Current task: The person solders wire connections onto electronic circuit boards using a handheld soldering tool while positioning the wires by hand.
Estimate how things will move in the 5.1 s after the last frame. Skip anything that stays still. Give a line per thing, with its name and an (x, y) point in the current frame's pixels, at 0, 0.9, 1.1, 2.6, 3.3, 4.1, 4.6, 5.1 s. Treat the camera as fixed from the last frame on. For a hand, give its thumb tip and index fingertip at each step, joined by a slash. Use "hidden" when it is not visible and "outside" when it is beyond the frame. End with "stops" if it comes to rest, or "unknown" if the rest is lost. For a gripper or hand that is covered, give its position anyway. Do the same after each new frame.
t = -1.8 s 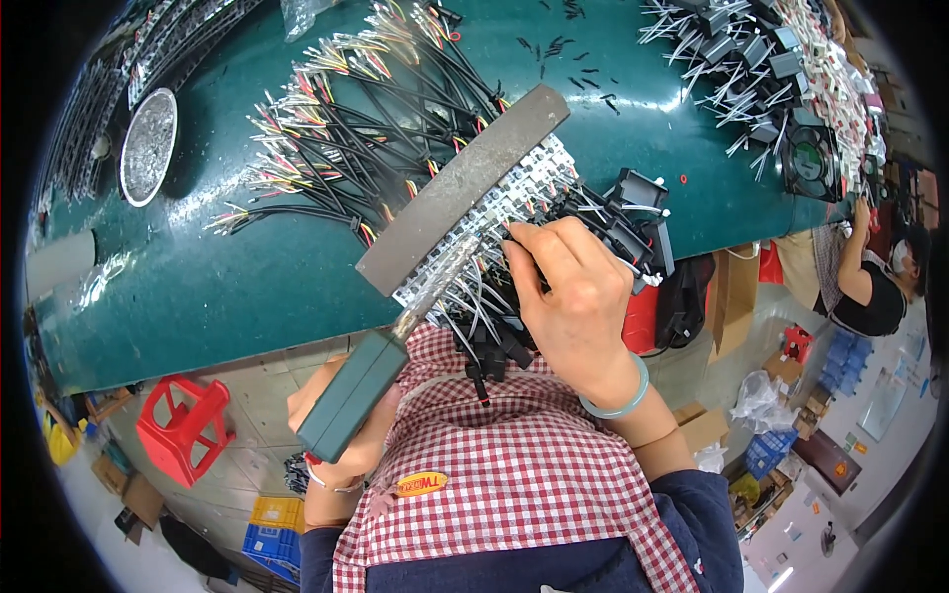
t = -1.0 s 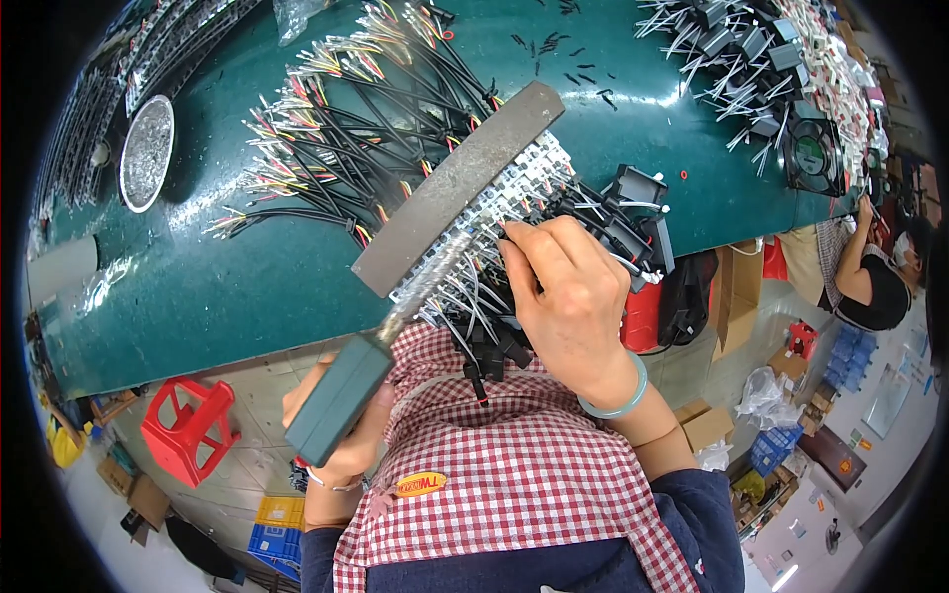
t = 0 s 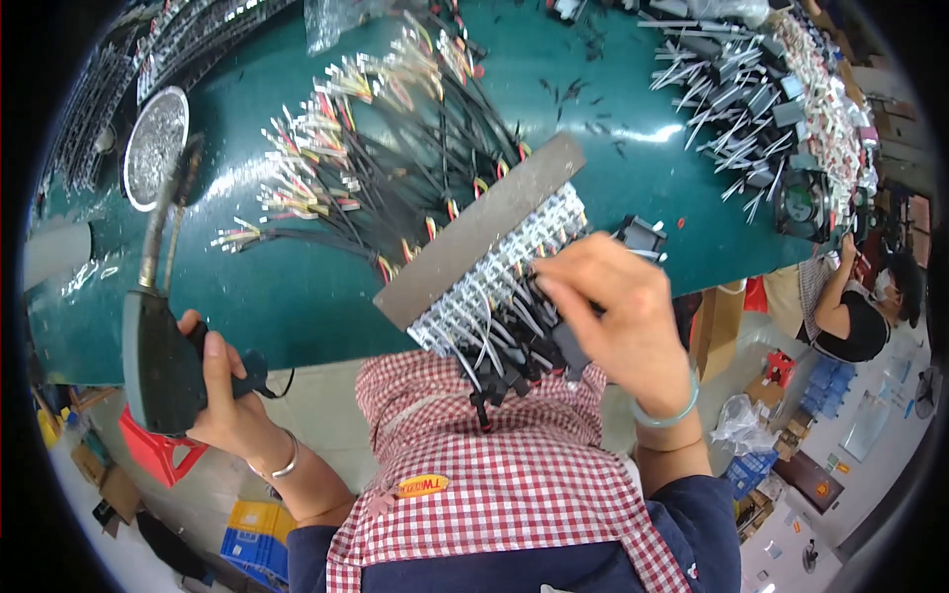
dark green soldering gun: (157, 344) (230, 335) (230, 324) (393, 317) (373, 301) (367, 408) (382, 411) (385, 413)
short black connector cable: hidden (474, 20) (536, 140) (470, 385) (473, 356) (514, 312) stops
left hand: (208, 331)/(167, 311) (277, 339)/(242, 316) (295, 335)/(245, 302) (444, 377)/(424, 332) (444, 347)/(408, 293) (399, 411)/(380, 388) (401, 418)/(394, 403) (406, 421)/(391, 400)
right hand: (565, 266)/(561, 247) (499, 31)/(493, 25) (513, 135)/(500, 122) (475, 384)/(465, 360) (473, 352)/(478, 337) (512, 302)/(513, 291) stops

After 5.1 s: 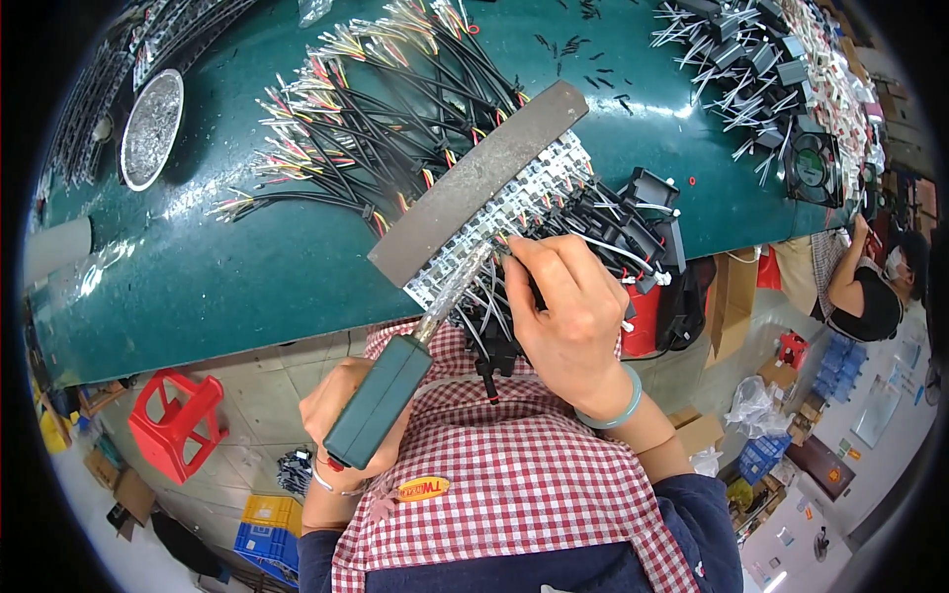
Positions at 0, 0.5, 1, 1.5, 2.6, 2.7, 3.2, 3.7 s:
dark green soldering gun: (385, 385) (376, 394) (392, 397) (369, 412) (378, 396) (380, 396) (332, 417) (138, 315)
left hand: (408, 394)/(392, 371) (393, 398)/(386, 380) (405, 398)/(388, 376) (391, 403)/(375, 388) (400, 400)/(384, 377) (402, 400)/(384, 378) (369, 401)/(345, 384) (173, 301)/(149, 294)
right hand: (516, 259)/(518, 243) (515, 260)/(519, 245) (513, 260)/(517, 246) (512, 261)/(517, 248) (508, 262)/(512, 245) (508, 261)/(512, 245) (510, 257)/(513, 243) (554, 193)/(559, 191)

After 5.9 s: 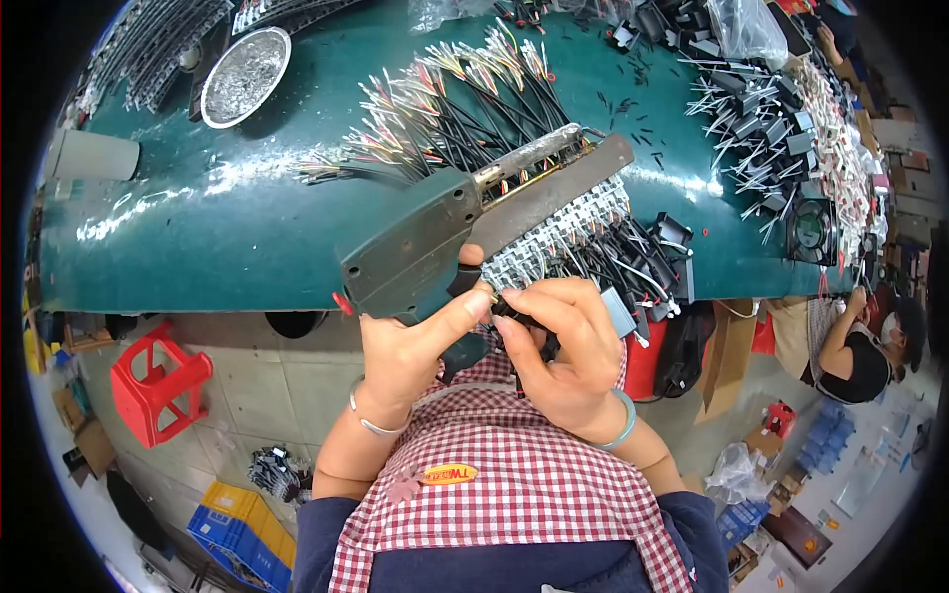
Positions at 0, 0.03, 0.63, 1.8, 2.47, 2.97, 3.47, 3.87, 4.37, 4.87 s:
dark green soldering gun: (423, 237) (424, 237) (441, 256) (405, 383) (389, 391) (402, 386) (405, 395) (374, 407) (395, 392) (401, 394)
short black connector cable: (522, 319) (522, 319) (535, 325) (544, 294) (543, 294) (542, 294) (544, 294) (545, 294) (542, 295) hidden
left hand: (479, 299)/(455, 236) (480, 299)/(456, 237) (496, 304)/(479, 260) (421, 394)/(419, 374) (413, 397)/(410, 379) (418, 395)/(411, 374) (421, 400)/(410, 382) (399, 409)/(393, 387) (423, 398)/(408, 376) (421, 399)/(407, 378)
right hand: (505, 316)/(515, 293) (504, 318)/(514, 295) (520, 312)/(534, 293) (536, 286)/(547, 268) unknown

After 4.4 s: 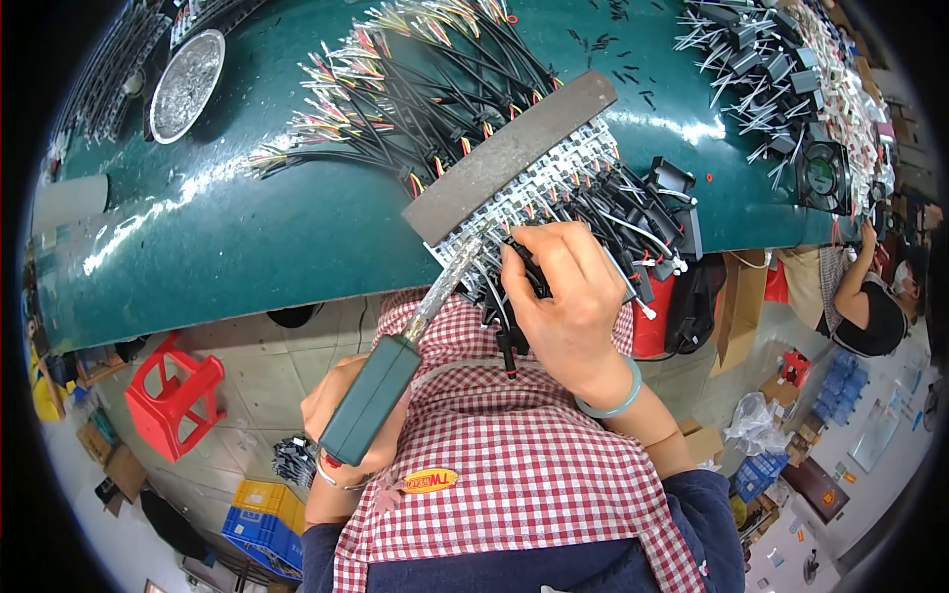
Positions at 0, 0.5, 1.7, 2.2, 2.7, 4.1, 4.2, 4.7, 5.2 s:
dark green soldering gun: (378, 385) (385, 386) (235, 279) (247, 287) (349, 231) (366, 255) (376, 258) (370, 291) (365, 390)
short black connector cable: hidden hidden outside outside (513, 287) (496, 317) (501, 316) (517, 292) (514, 278)
left hand: (409, 387)/(389, 367) (407, 389)/(390, 369) (279, 282)/(244, 263) (297, 284)/(256, 261) (448, 291)/(399, 214) (449, 305)/(413, 246) (452, 302)/(414, 245) (430, 323)/(410, 287) (394, 391)/(381, 372)

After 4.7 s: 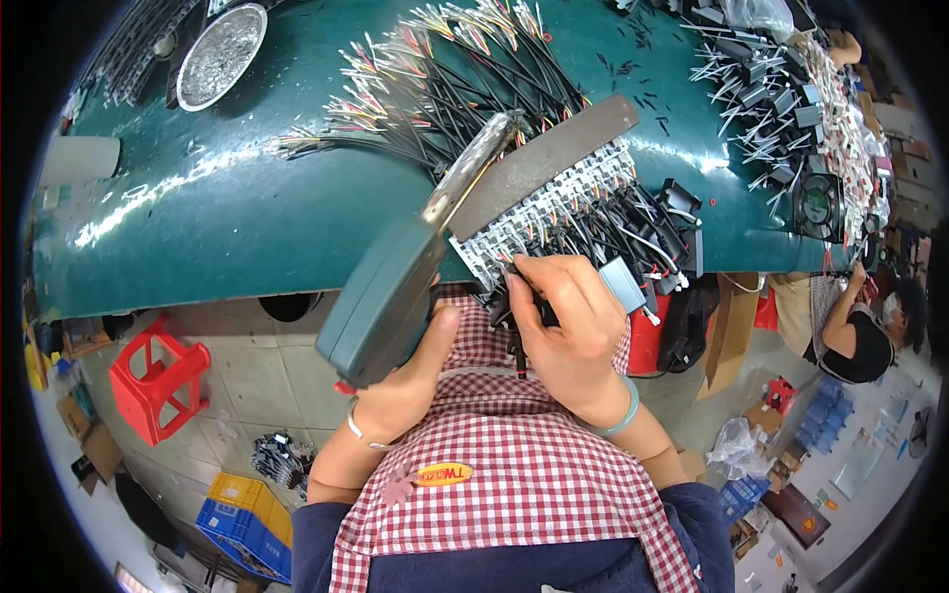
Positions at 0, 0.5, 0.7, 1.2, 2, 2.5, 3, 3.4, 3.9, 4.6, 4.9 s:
dark green soldering gun: (390, 282) (372, 383) (382, 383) (387, 382) (381, 387) (387, 387) (381, 387) (386, 381) (373, 388) stops
left hand: (448, 317)/(430, 281) (401, 386)/(389, 365) (407, 389)/(397, 369) (409, 389)/(395, 366) (405, 391)/(387, 370) (403, 390)/(387, 373) (405, 392)/(386, 369) (404, 387)/(388, 368) (399, 393)/(382, 370) (399, 390)/(384, 372) (388, 393)/(382, 376)

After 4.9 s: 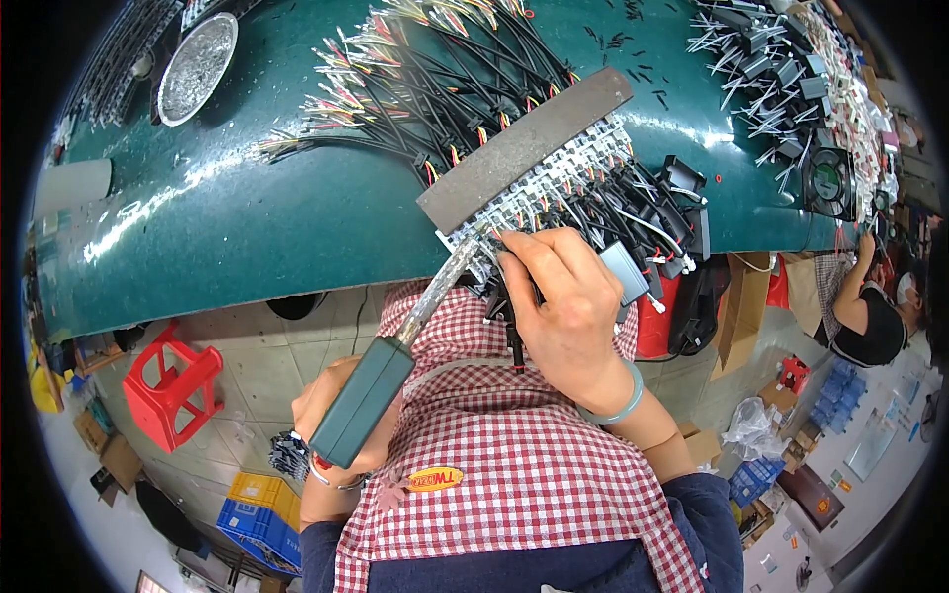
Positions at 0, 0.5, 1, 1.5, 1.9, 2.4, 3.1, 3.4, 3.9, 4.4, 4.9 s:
dark green soldering gun: (371, 387) (377, 387) (388, 390) (363, 396) (371, 392) (378, 390) (305, 405) (119, 310) (252, 246) (324, 207) (332, 203)
left hand: (388, 392)/(380, 375) (397, 390)/(381, 370) (400, 393)/(384, 377) (383, 397)/(372, 377) (389, 397)/(380, 379) (399, 394)/(379, 380) (343, 393)/(311, 372) (166, 305)/(144, 294) (321, 257)/(272, 221) (392, 233)/(348, 184) (405, 230)/(357, 179)

